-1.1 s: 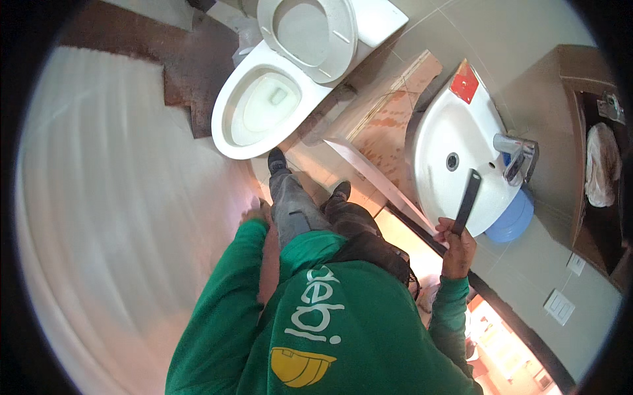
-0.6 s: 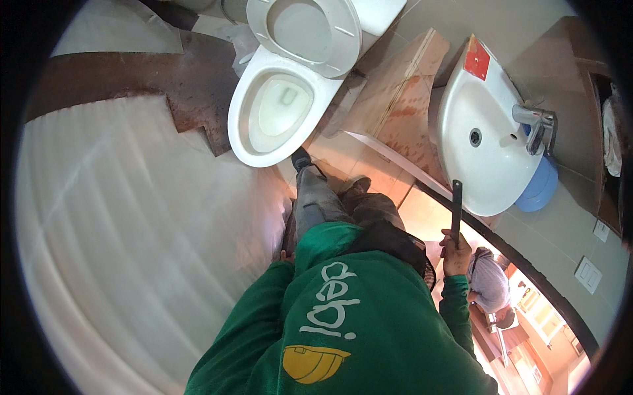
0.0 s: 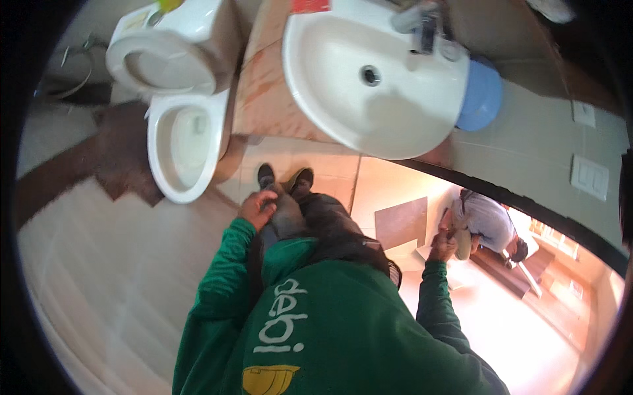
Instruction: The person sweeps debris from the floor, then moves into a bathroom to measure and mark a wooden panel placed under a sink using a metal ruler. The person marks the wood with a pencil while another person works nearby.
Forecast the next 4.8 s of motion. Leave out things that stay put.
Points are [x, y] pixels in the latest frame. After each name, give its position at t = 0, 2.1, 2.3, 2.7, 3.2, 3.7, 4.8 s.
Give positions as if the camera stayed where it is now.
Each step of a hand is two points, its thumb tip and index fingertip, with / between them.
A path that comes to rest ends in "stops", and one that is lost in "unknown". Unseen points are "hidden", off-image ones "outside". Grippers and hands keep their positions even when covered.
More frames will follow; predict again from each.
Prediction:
metal ruler: [449, 220] hidden hidden [341, 133] [294, 150] [275, 152] [245, 160]
left hand: [273, 208]/[274, 196] [256, 112]/[244, 103] [260, 113]/[247, 103] [269, 138]/[251, 124] [258, 146]/[265, 120] [238, 137]/[244, 133] [265, 115]/[245, 108]

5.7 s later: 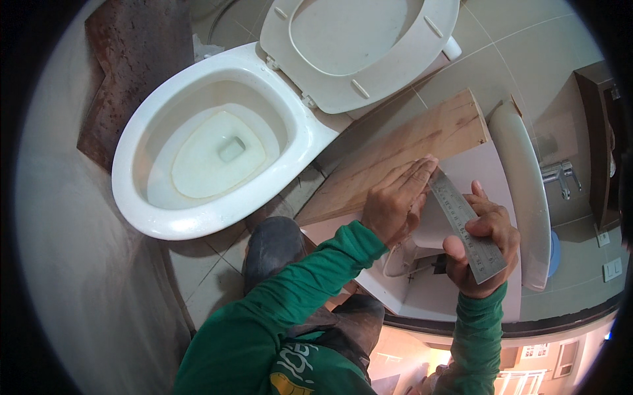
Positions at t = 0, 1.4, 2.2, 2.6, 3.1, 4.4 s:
metal ruler: [461, 219] [469, 211] [472, 202] [472, 201] [477, 199] [483, 184]
right hand: [419, 256]/[470, 223] [437, 245]/[476, 216] [456, 225]/[493, 195] [460, 223]/[496, 190] [466, 217]/[497, 187] [500, 193]/[503, 174]

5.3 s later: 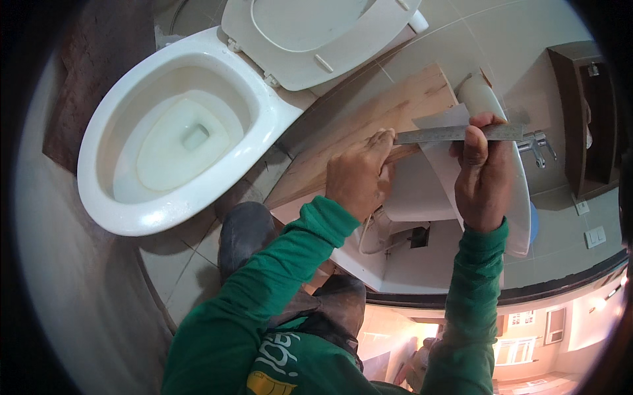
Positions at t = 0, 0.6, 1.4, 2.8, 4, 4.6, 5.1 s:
metal ruler: [457, 133] [461, 141] [461, 123] [508, 240] [449, 185] [447, 172] [438, 176]
left hand: [386, 166]/[391, 132] [387, 163]/[394, 126] [389, 171]/[393, 128] [378, 233]/[377, 207] [392, 172]/[388, 134] [378, 170]/[396, 130] [375, 174]/[391, 130]
right hand: [469, 131]/[467, 125] [473, 147]/[473, 134] [483, 115]/[474, 114] [562, 266]/[554, 245] [448, 227]/[477, 196] [434, 196]/[460, 177] [411, 213]/[454, 178]

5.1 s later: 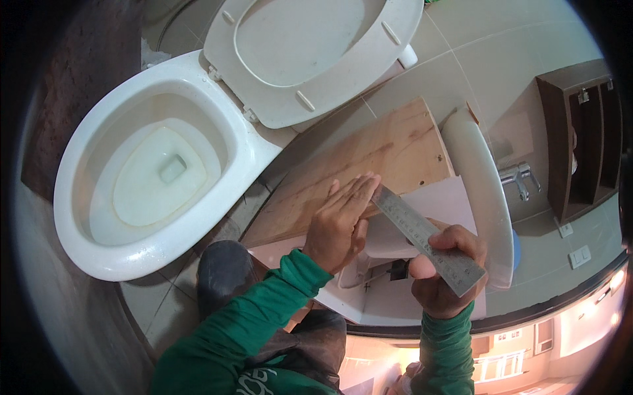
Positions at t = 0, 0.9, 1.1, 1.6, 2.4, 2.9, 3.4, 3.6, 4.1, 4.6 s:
metal ruler: [422, 233] [413, 235] [414, 231] [429, 215] [428, 215] [433, 201] [425, 234] [435, 224] [446, 198] [445, 207]
right hand: [393, 273]/[439, 233] [382, 262]/[422, 236] [382, 260]/[422, 236] [414, 238]/[446, 217] [423, 233]/[439, 213] [442, 221]/[452, 194] [413, 267]/[435, 237] [430, 253]/[448, 225] [466, 207]/[460, 189] [459, 226]/[460, 204]

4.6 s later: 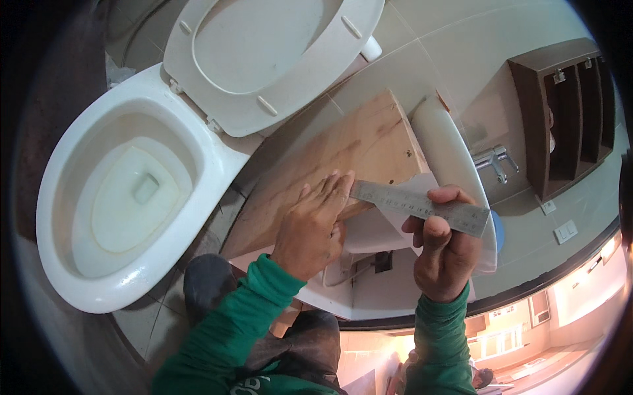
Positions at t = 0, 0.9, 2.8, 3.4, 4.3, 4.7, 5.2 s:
metal ruler: [417, 204] [433, 295] [424, 328] [431, 322] [440, 320] [459, 306] [475, 327]
left hand: [335, 224]/[348, 172] [313, 251]/[302, 185] [282, 305]/[278, 299] [355, 192]/[331, 149] [319, 228]/[298, 213] [434, 246]/[441, 230] [442, 240]/[441, 225]
right hand: [433, 224]/[433, 198] [487, 315]/[479, 280] [470, 330]/[460, 324] [459, 320]/[448, 312] [460, 353]/[459, 344] [465, 350]/[465, 341] [469, 367]/[470, 355]

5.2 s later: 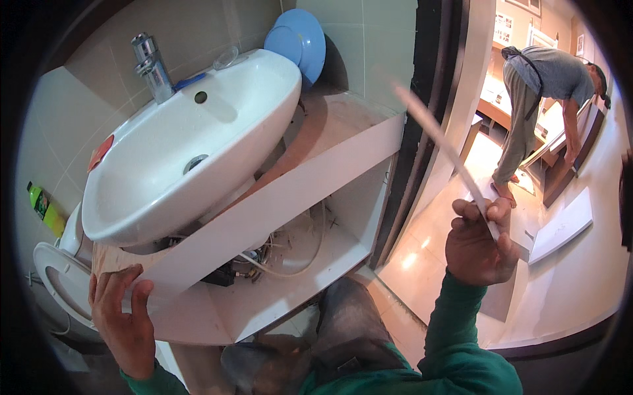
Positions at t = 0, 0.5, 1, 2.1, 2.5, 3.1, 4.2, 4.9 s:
metal ruler: [450, 156] [454, 189] [356, 214] [232, 270] [225, 270] [220, 271] [240, 274] [240, 263]
left hand: [143, 281]/[132, 274] [159, 273]/[142, 258] [186, 253]/[178, 245] [190, 286]/[156, 263] [178, 282]/[157, 263] [180, 285]/[156, 265] [181, 287]/[159, 268] [166, 276]/[154, 266]
right hand: [514, 236]/[494, 215] [448, 241]/[455, 180] [391, 267]/[399, 229] [293, 288]/[242, 264] [293, 287]/[237, 261] [290, 280]/[230, 256] [310, 287]/[243, 261] [274, 294]/[252, 249]

